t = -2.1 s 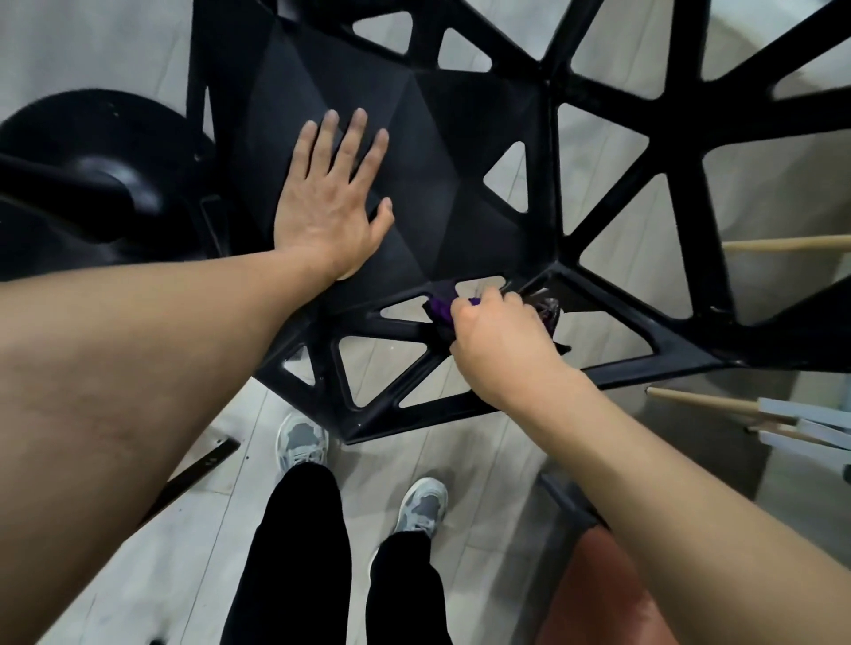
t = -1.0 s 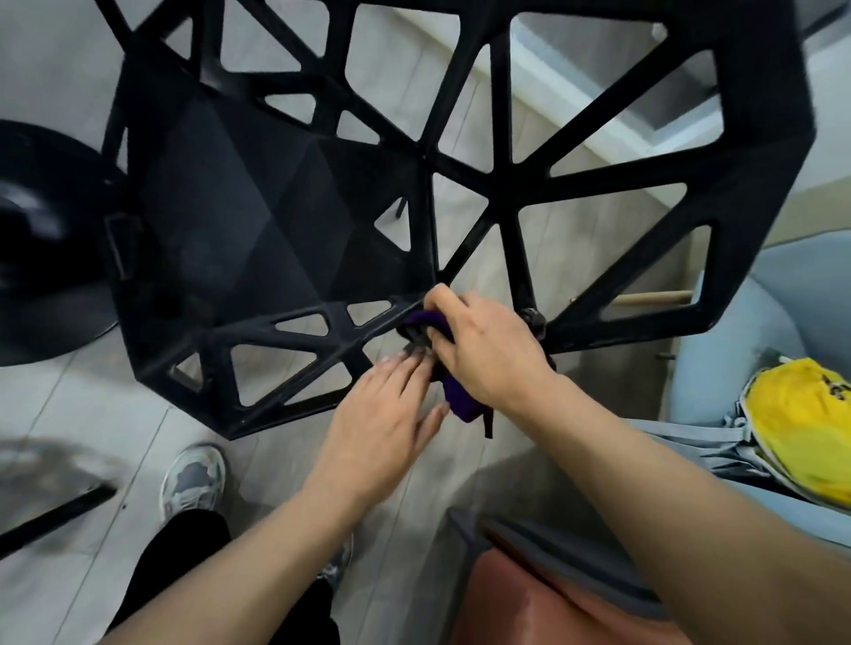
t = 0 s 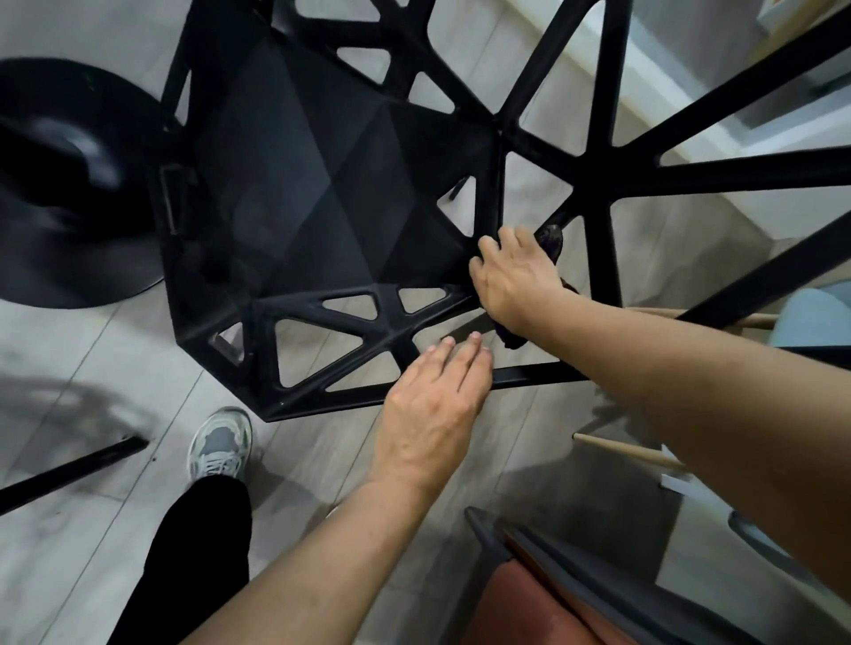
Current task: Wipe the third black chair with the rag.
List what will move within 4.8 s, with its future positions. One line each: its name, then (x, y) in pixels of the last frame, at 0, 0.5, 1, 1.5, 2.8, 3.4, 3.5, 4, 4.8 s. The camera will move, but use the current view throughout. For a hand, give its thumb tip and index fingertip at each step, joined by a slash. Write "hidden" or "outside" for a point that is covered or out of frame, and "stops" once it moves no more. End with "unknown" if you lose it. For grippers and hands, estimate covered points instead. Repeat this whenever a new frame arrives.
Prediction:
purple rag: (529, 282) (587, 292) outside (684, 346) (548, 270) (549, 175) (548, 235) (615, 310) outside
left hand: (460, 384)/(475, 348) (450, 383)/(469, 349) (468, 395)/(482, 363) (478, 390)/(487, 362) (484, 406)/(497, 373) (480, 396)/(497, 371) (477, 402)/(495, 370) (465, 427)/(484, 390) (584, 434)/(582, 367)
right hand: (484, 271)/(493, 277) (522, 302)/(526, 284) (839, 361)/(844, 314) (668, 367)/(657, 367) (504, 291)/(499, 283) (509, 203)/(503, 187) (501, 246)/(495, 230) (554, 298)/(547, 282) outside

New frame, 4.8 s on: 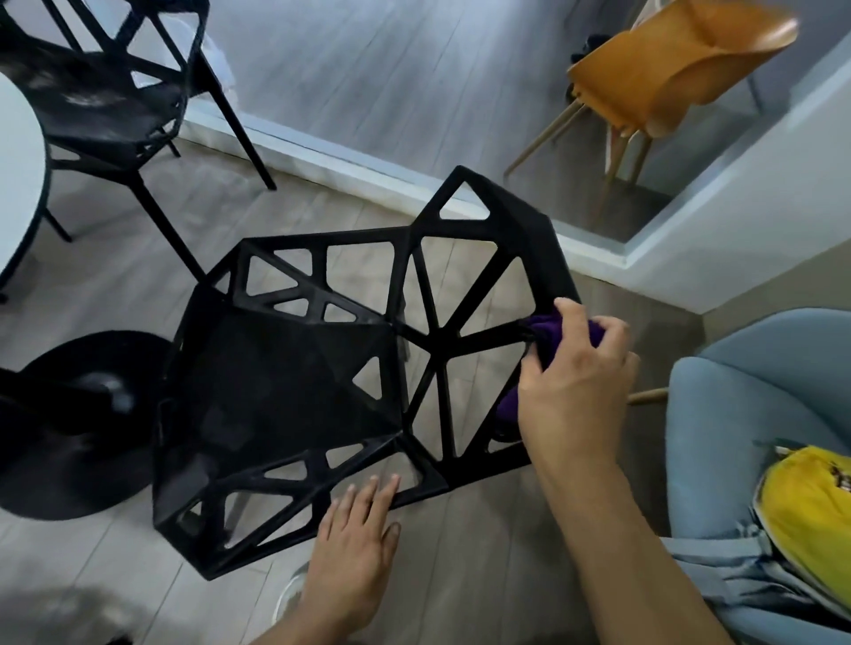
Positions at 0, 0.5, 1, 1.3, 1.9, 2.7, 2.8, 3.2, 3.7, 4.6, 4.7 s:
purple rag: (552, 348) (498, 190) (365, 299) (389, 344) (301, 330) (218, 341) (207, 370) (231, 332) (250, 418) (276, 445) (333, 390)
left hand: (394, 521)/(397, 470) (402, 521)/(405, 490) (256, 431)/(250, 403) (221, 424)/(209, 388) (220, 419)/(202, 385) (175, 437)/(155, 416) (173, 438)/(153, 416) (173, 441)/(155, 417) (172, 440)/(155, 419) (175, 442)/(153, 418) (195, 430)/(175, 401)
right hand: (534, 343)/(566, 295) (502, 194)/(511, 163) (356, 313)/(363, 292) (375, 355)/(389, 340) (297, 337)/(306, 315) (218, 366)/(216, 336) (215, 390)/(200, 358) (246, 359)/(237, 326) (267, 438)/(249, 403) (292, 459)/(283, 424) (327, 414)/(330, 382)

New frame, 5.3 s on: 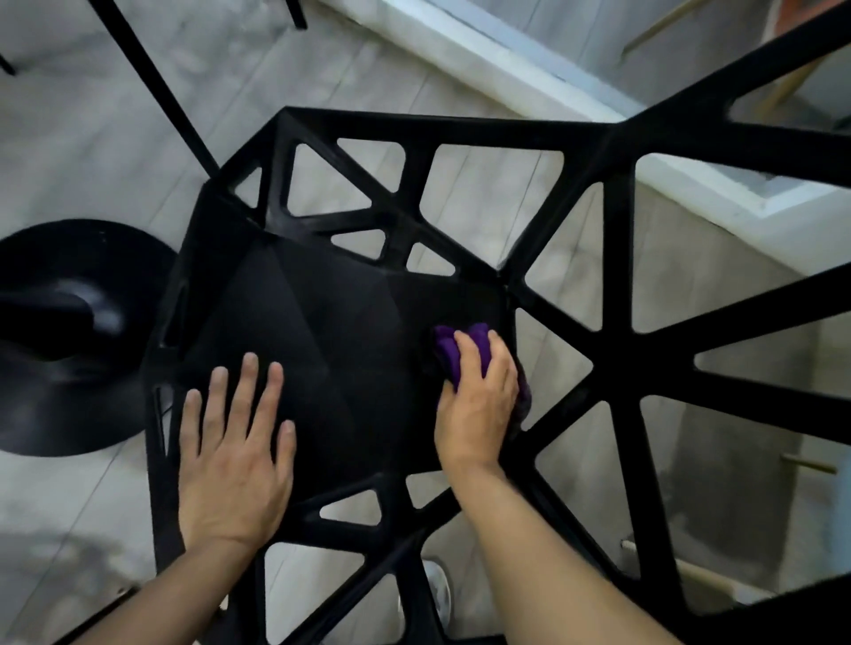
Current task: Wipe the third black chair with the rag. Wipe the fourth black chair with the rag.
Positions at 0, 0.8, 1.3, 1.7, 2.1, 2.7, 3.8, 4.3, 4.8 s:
purple rag: (472, 359) (556, 340) (535, 221) (532, 265) (534, 223) (450, 391) hidden hidden hidden
right hand: (446, 384)/(460, 338) (549, 356)/(539, 318) (549, 254)/(537, 218) (512, 289)/(502, 276) (536, 247)/(525, 214) (438, 419)/(430, 375) unknown

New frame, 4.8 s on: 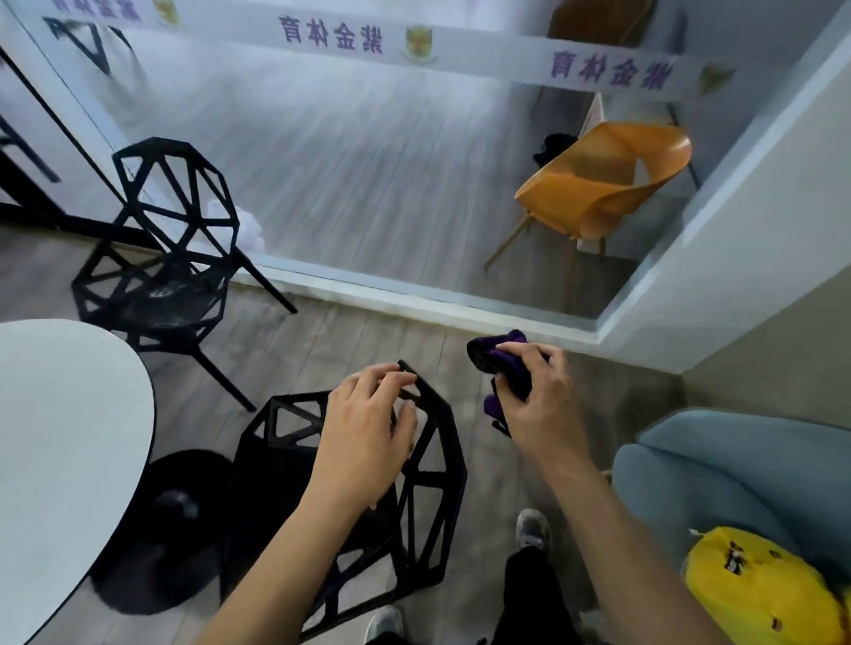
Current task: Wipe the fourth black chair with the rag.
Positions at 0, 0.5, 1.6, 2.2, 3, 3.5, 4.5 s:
purple rag: (503, 368) (541, 267) (319, 158) (209, 177) (127, 276) (105, 307) (156, 323)
left hand: (407, 403)/(412, 380) (490, 295)/(483, 284) (295, 192)/(286, 187) (227, 209)/(223, 214) (158, 325)/(142, 328) (173, 334)/(145, 336) (169, 342)/(149, 340)
right hand: (499, 379)/(500, 348) (540, 277)/(534, 250) (321, 166)/(304, 151) (213, 182)/(195, 175) (124, 281)/(113, 280) (116, 308)/(100, 311) (159, 318)/(138, 319)

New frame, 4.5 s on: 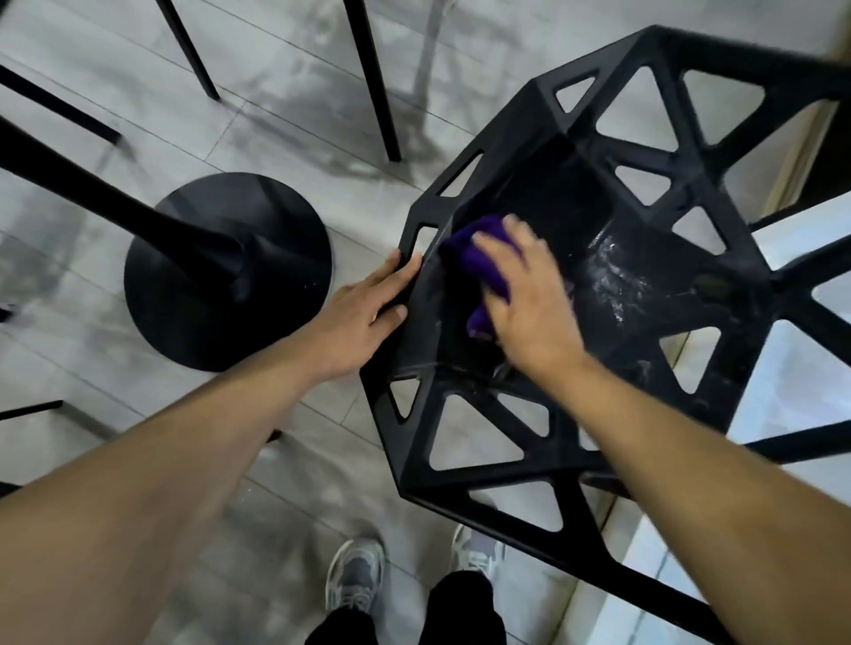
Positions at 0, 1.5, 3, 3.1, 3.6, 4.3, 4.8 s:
purple rag: (485, 263) (636, 294) (734, 274) (641, 299) (683, 290) (677, 399) (728, 339)
left hand: (404, 308)/(421, 255) (487, 289)/(497, 247) (487, 284)/(494, 244) (489, 285)/(496, 245) (493, 278)/(503, 235) (483, 281)/(503, 237) (490, 279)/(500, 237)
right hand: (500, 271)/(501, 219) (614, 315)/(647, 273) (668, 304)/(731, 262) (613, 323)/(664, 271) (663, 311)/(703, 265) (660, 423)/(713, 373) (695, 364)/(755, 306)

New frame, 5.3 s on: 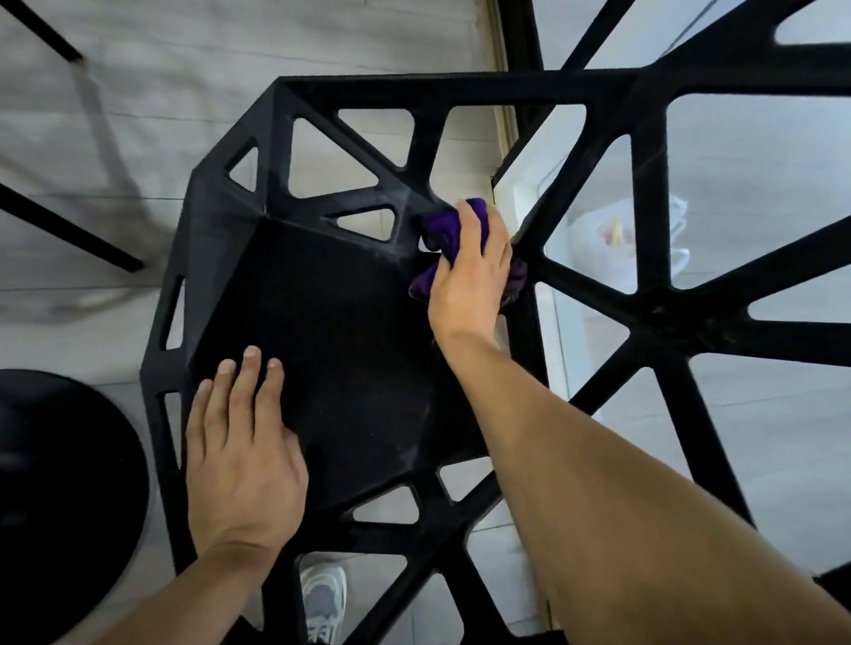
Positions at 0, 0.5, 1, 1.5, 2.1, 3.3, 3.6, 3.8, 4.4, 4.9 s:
purple rag: (463, 250) (362, 310) (427, 432) (674, 306) (640, 292) outside (790, 283) (708, 295) (650, 294) (585, 418)
left hand: (271, 425)/(257, 367) (270, 421)/(262, 361) (272, 425)/(263, 369) (371, 438)/(366, 375) (370, 435)/(365, 374) (369, 440)/(363, 377) (370, 441)/(363, 377) (370, 440)/(363, 376) (369, 438)/(364, 376) (374, 428)/(370, 368)
right hand: (447, 270)/(466, 213) (374, 352)/(360, 290) (425, 468)/(405, 396) (624, 331)/(596, 288) (627, 354)/(595, 274) outside (758, 337)/(733, 276) (670, 333)/(641, 309) (646, 333)/(616, 309) (557, 446)/(532, 410)

